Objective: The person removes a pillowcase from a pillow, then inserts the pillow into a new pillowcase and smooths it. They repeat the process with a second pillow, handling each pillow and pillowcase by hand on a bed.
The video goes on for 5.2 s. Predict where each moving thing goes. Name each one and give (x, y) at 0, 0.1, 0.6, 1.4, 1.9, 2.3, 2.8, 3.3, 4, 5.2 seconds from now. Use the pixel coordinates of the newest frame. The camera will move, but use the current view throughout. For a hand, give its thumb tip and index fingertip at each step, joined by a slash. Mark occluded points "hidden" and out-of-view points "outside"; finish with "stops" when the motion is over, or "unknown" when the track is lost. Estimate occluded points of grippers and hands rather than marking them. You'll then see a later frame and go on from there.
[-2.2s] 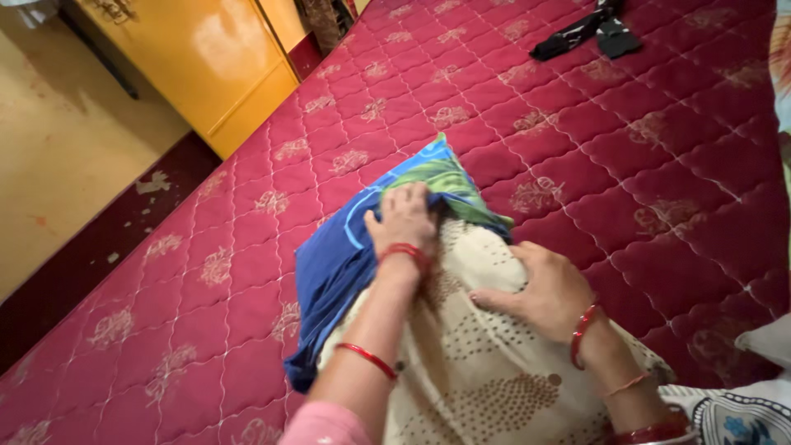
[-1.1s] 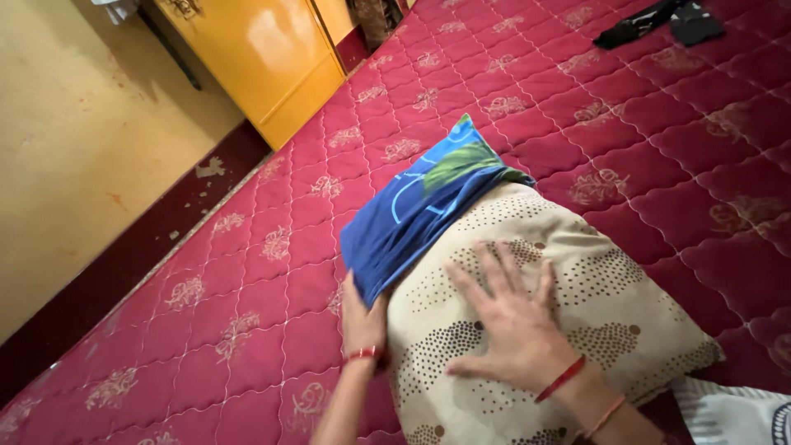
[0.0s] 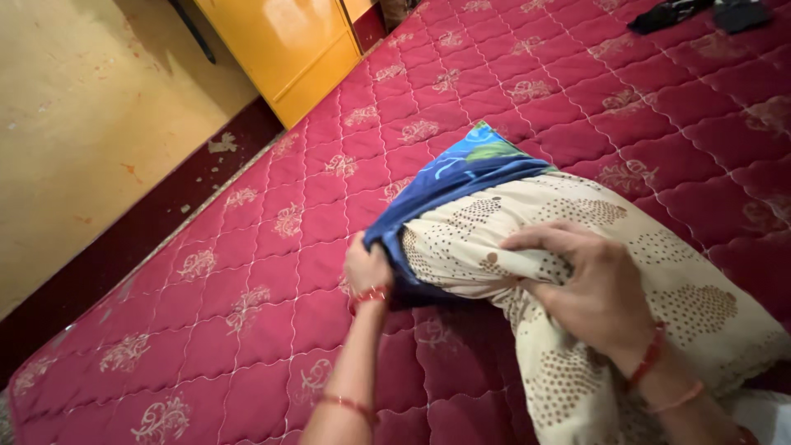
beige dotted pillow: (575, 272) (568, 266) (590, 265) (575, 276) (554, 299) (594, 280) (665, 194) (614, 244) (576, 229) (563, 235)
blue and green pillowcase: (447, 185) (444, 187) (461, 178) (439, 184) (461, 169) (459, 104) (444, 117) (423, 169) (405, 231) (387, 214)
left hand: (374, 236)/(375, 235) (366, 231)/(365, 235) (374, 238)/(405, 246) (498, 214)/(460, 178) (470, 189)/(453, 187) (384, 141)/(414, 134) (433, 149)/(418, 141) (462, 199)/(430, 164) (402, 294)/(396, 297) (387, 248)/(381, 212)
right hand: (520, 282)/(510, 247) (525, 285)/(510, 247) (486, 320)/(476, 236) (508, 308)/(495, 271) (597, 272)/(641, 237) (648, 204)/(668, 171) (602, 247)/(599, 209) (510, 307)/(528, 202) (577, 279)/(559, 201) (501, 327)/(499, 231)

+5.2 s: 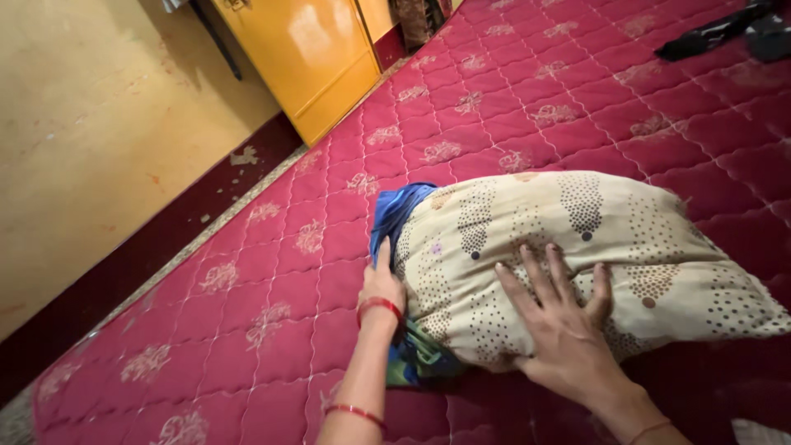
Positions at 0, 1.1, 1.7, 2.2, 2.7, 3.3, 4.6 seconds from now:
beige dotted pillow: (562, 266) (572, 287) (555, 286) (580, 275) (600, 270) (598, 269) (625, 236)
blue and green pillowcase: (389, 241) (367, 269) (369, 294) (339, 288) (363, 306) (340, 307) (332, 327)
left hand: (389, 275)/(383, 239) (381, 371)/(359, 328) (405, 400)/(400, 370) (277, 336)/(273, 323) (461, 257)/(427, 241) (313, 257)/(299, 275) (448, 236)/(416, 189)
right hand: (503, 359)/(498, 262) (479, 351)/(429, 313) (481, 338)/(444, 286) (580, 312)/(541, 276) (579, 348)/(539, 266) (548, 325)/(550, 229) (711, 285)/(730, 295)

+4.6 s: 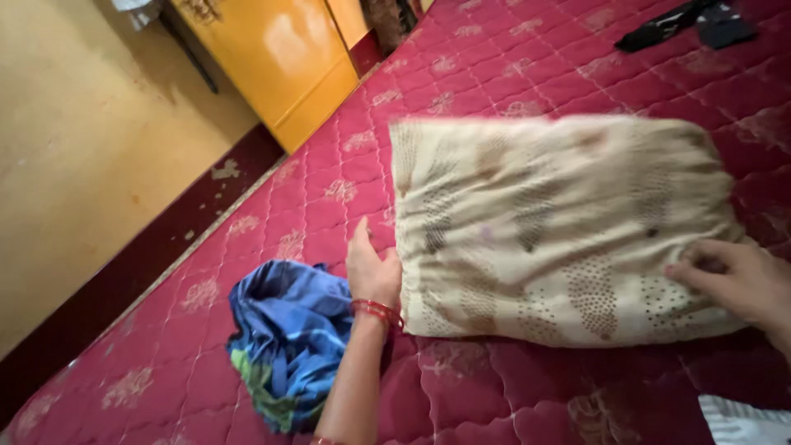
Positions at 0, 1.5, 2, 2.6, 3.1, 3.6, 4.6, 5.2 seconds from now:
beige dotted pillow: (562, 229) (548, 229) (585, 198) (631, 149) (624, 145) stops
blue and green pillowcase: (290, 340) (290, 340) (290, 340) (290, 340) (278, 346) (232, 405) outside (327, 297)
left hand: (400, 237)/(366, 192) (438, 251)/(419, 243) (491, 173)/(476, 129) (553, 282)/(519, 246) (348, 351)/(314, 328) (240, 329)/(279, 327) (242, 318)/(245, 298) (318, 313)/(267, 233)
right hand: (660, 268)/(679, 276) (664, 281)/(732, 256) (709, 261)/(720, 242) (680, 262)/(757, 214) (549, 321)/(546, 265) (381, 393)/(385, 336) (129, 337)/(133, 315) (302, 417)/(278, 319)

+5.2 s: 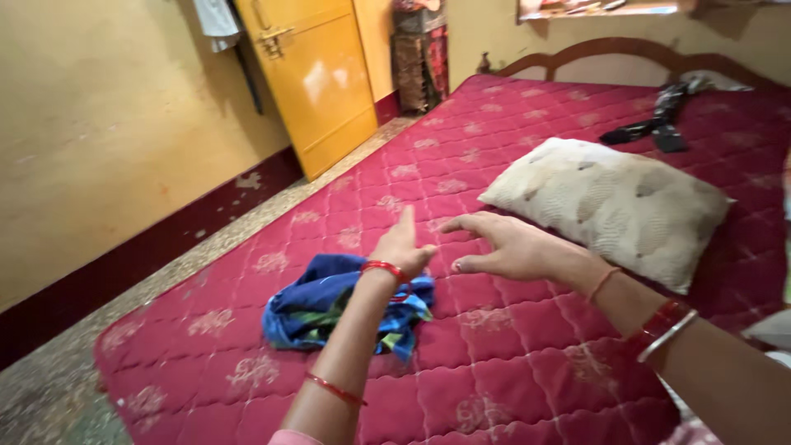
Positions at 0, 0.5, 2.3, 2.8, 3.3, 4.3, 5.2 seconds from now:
blue floral pillowcase: hidden outside outside outside outside (476, 225) (466, 219)
white pillow: hidden hidden outside outside outside (478, 259) (478, 242)
left hand: (434, 251)/(404, 205) (762, 216)/(755, 130) outside outside (634, 207)/(633, 235) (446, 344)/(439, 346) (463, 282)/(470, 247)
right hand: (462, 271)/(445, 230) (730, 242)/(734, 157) unknown

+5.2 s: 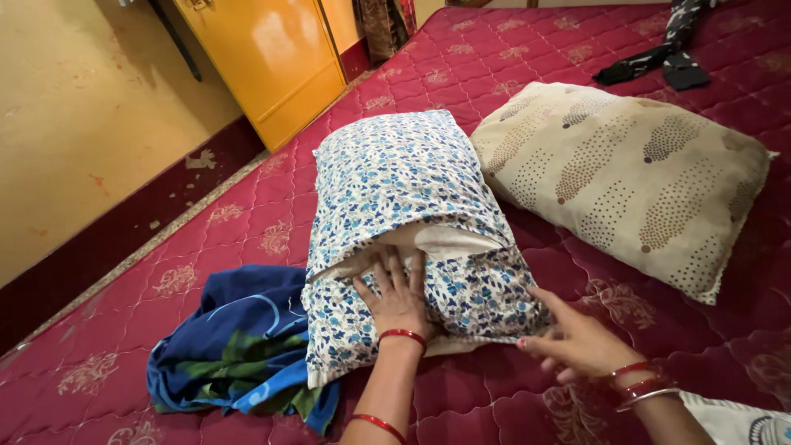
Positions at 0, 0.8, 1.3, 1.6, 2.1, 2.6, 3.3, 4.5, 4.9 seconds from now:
blue floral pillowcase: (402, 216) (402, 211) (406, 208) (406, 200) (414, 192) (393, 180) (408, 190) (388, 194) (386, 189)
white pillow: (426, 241) (431, 287) (444, 276) (449, 275) (450, 263) (464, 245) (456, 276) (442, 290) (454, 279)
left hand: (409, 297)/(416, 249) (506, 399)/(501, 350) (515, 358)/(504, 341) (507, 326)/(496, 328) (516, 298)/(483, 220) (463, 202)/(461, 200) (439, 317)/(404, 280) (373, 373)/(367, 364) (405, 373)/(388, 341)
right hand: (519, 342)/(530, 289) (496, 324)/(516, 275) (522, 317)/(514, 295) (530, 299)/(523, 276) (530, 276)/(519, 254) (508, 299)/(498, 274) (491, 325)/(491, 322) (472, 325)/(462, 320) (494, 302)/(485, 297)

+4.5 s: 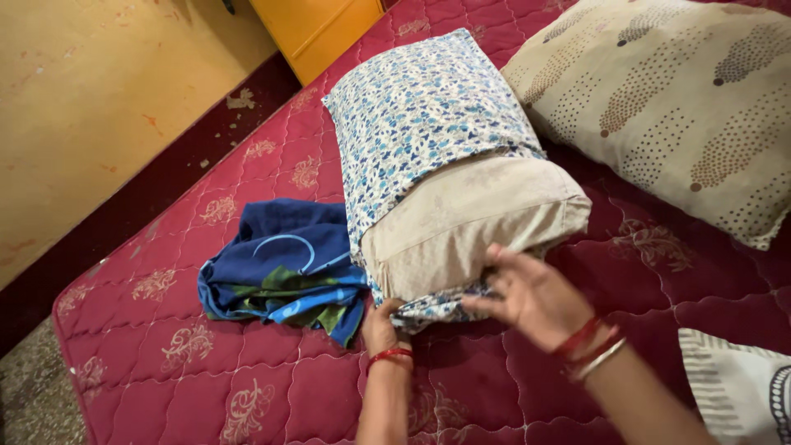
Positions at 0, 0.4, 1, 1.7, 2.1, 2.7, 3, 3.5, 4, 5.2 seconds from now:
blue floral pillowcase: (420, 124) (418, 119) (418, 124) (416, 124) (419, 118) (425, 128) (435, 124) (432, 128) (442, 124) (442, 123)
white pillow: (470, 222) (484, 212) (490, 223) (507, 211) (495, 212) (516, 248) (505, 257) (447, 258) (434, 273) (435, 275)
left hand: (398, 304)/(393, 295) (429, 306)/(414, 276) (431, 299)/(421, 285) (448, 303)/(443, 287) (354, 218)/(356, 222) (425, 229)/(376, 209) (409, 218)/(399, 190) (378, 177)/(372, 171) (507, 224)/(495, 208) (485, 228)/(487, 197)
right hand: (498, 256)/(490, 255) (525, 236)/(516, 232) (490, 270)/(487, 258) (500, 240)/(504, 231) (510, 240)/(513, 210) (614, 200)/(633, 189) (568, 220)/(603, 195) (514, 255)/(521, 201) (537, 230)/(548, 216) (508, 275)/(518, 206)

